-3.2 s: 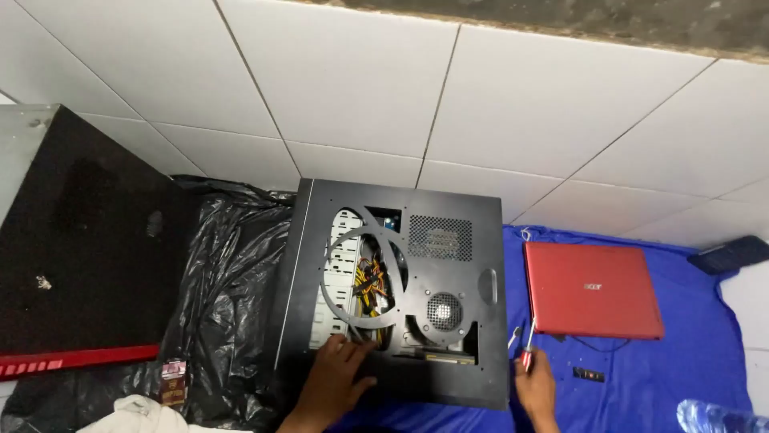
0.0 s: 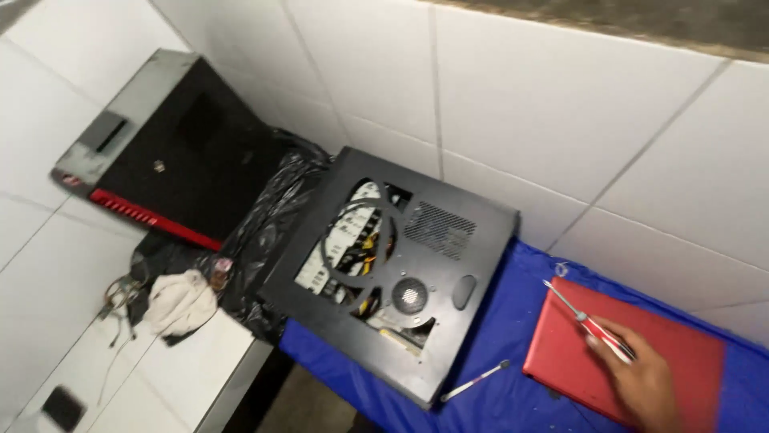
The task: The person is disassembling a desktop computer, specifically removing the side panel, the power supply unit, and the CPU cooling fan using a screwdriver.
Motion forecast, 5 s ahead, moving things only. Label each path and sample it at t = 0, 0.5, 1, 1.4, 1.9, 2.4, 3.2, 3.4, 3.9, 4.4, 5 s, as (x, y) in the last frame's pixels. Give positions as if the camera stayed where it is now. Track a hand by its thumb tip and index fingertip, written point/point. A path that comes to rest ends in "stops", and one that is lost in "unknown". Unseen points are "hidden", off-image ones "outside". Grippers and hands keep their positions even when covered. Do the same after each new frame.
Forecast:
red-handled screwdriver: (591, 326) (558, 272) (554, 267) (555, 263) (553, 258) (554, 255) (554, 260) (555, 253) (555, 258) (556, 256) (559, 250)
left hand: (371, 374)/(370, 325) (501, 287)/(497, 243) (494, 283)/(497, 240) stops
right hand: (591, 341)/(596, 322) (557, 281)/(554, 268) (554, 277)/(552, 264) (552, 280)/(554, 263) (553, 269)/(564, 259) (577, 259)/(573, 258) (567, 262)/(567, 260) (581, 252)/(575, 252) (571, 260)/(573, 257) (565, 260)/(574, 252) (569, 263)/(584, 246)

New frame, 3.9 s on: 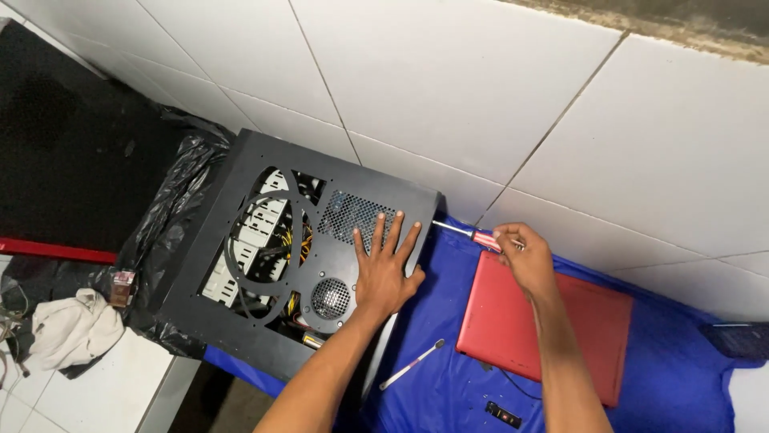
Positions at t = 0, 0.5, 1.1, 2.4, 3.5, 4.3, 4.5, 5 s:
red-handled screwdriver: (478, 237) (478, 236) (480, 231) (414, 307) stops
left hand: (418, 270)/(419, 223) (418, 270)/(419, 223) (418, 269)/(419, 224) (417, 271)/(418, 226) (416, 271)/(417, 226) (416, 268)/(417, 224) (416, 264)/(412, 231) (300, 313)/(281, 286)
right hand: (496, 235)/(498, 231) (490, 236)/(498, 226) (493, 239)/(508, 219) (436, 225)/(435, 223) (434, 225)/(439, 218) (442, 292)/(439, 282) (431, 306)/(430, 295) (417, 341)/(434, 332)

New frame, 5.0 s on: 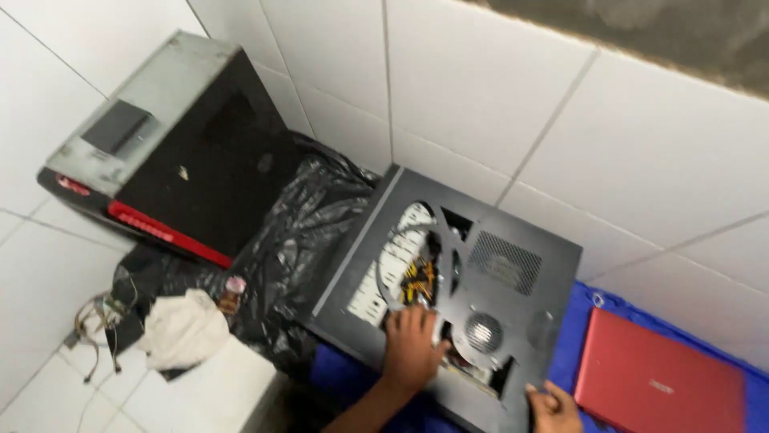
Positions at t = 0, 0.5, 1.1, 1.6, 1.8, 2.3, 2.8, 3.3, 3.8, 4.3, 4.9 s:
black vented case side panel: (454, 301) (416, 250) (228, 134) (248, 145) (242, 145) (245, 180) (250, 170) stops
white and pink toothbrush: (533, 412) (533, 412) (533, 412) (533, 412) (533, 412) (533, 412) (533, 412) (527, 418) outside outside outside
left hand: (451, 343)/(434, 314) (323, 368)/(361, 324) (168, 271)/(212, 238) (239, 234)/(233, 234) (234, 232)/(230, 245) (232, 244)/(225, 260) (347, 325)/(353, 309) (485, 394)/(466, 369) (498, 397)/(476, 377) (506, 397)/(477, 370) (492, 399)/(452, 383)
right hand: (531, 390)/(546, 383) (522, 359)/(531, 326) (177, 170)/(213, 161) (169, 169)/(205, 158) (179, 186)/(197, 161) (413, 348)/(418, 338) outside/(530, 432) (517, 422)/(525, 428) outside outside outside

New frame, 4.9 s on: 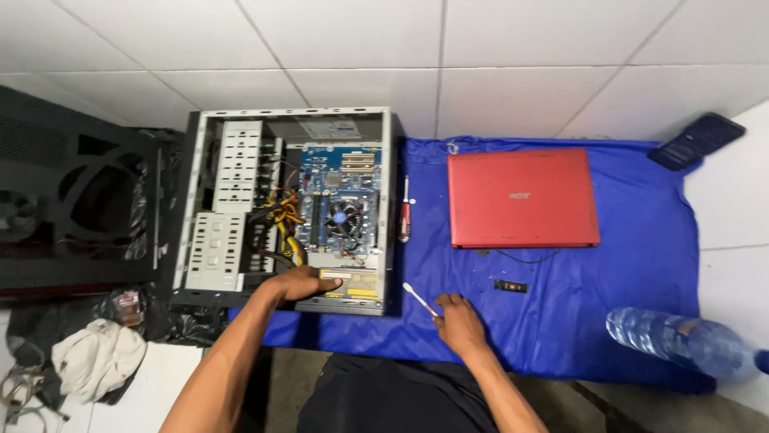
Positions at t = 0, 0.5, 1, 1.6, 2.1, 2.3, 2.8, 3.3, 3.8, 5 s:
left hand: (341, 280)/(321, 284) (306, 269)/(304, 262) (285, 203)/(294, 198) (308, 205)/(310, 211) (309, 208)/(307, 215) (309, 206)/(309, 210) (299, 203)/(303, 209) (303, 200)/(297, 206) (265, 219)/(276, 210) (263, 232)/(272, 220)
right hand: (437, 318)/(437, 302) (349, 294)/(344, 276) (329, 269)/(332, 267) (313, 216)/(312, 219) (304, 212)/(298, 216) (304, 211)/(299, 208) (307, 211)/(301, 213) (303, 211)/(305, 213) (273, 213)/(288, 204) (287, 213)/(296, 209)

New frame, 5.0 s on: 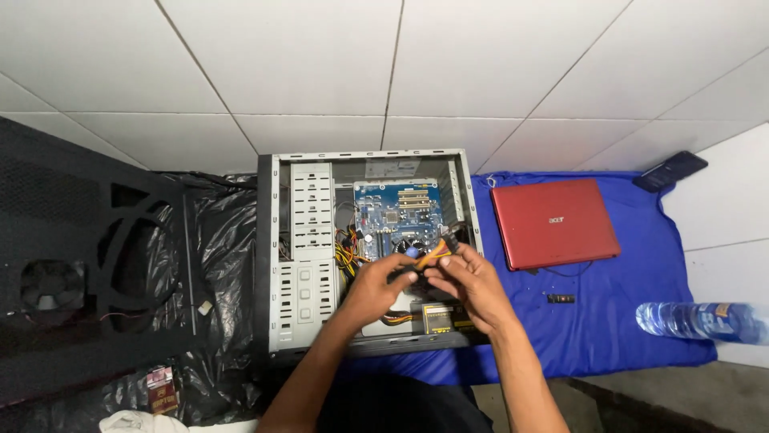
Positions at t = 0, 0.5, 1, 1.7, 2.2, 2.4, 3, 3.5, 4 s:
black and yellow power supply with cables: (452, 316) (452, 316) (452, 316) (452, 316) (450, 319) (452, 313) (446, 314) (443, 314) (427, 314)
left hand: (413, 278)/(418, 265) (350, 259)/(354, 252) (338, 258)/(339, 247) (378, 284)/(377, 269) (437, 320)/(420, 299) (433, 317)/(425, 308) (418, 313)/(423, 297) (415, 311)/(421, 295) (403, 305)/(403, 293)
right hand: (443, 257)/(443, 252) (435, 311)/(440, 289) (428, 314)/(434, 294) (426, 311)/(427, 294) (431, 310)/(435, 297) (435, 304)/(433, 294) (457, 318)/(452, 302) (463, 311)/(448, 296) (426, 314)/(451, 289)

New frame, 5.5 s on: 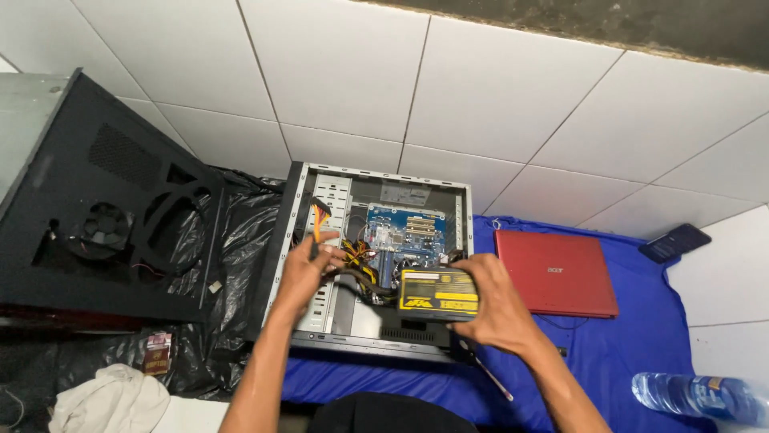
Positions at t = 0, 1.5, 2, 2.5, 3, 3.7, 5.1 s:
black and yellow power supply with cables: (437, 301) (603, 300) (572, 305) (522, 299) (528, 303) (677, 313) (586, 261)
left hand: (328, 251)/(337, 236) (401, 199)/(390, 208) (408, 146)/(395, 181) (331, 243)/(342, 189) (413, 250)/(414, 252) (571, 247)/(586, 228) (518, 273)/(511, 267)
right hand: (456, 328)/(454, 267) (651, 381)/(700, 266) (629, 380)/(645, 274) (576, 348)/(573, 272) (574, 352)/(591, 276) (667, 341)/(719, 306) (586, 297)/(599, 284)

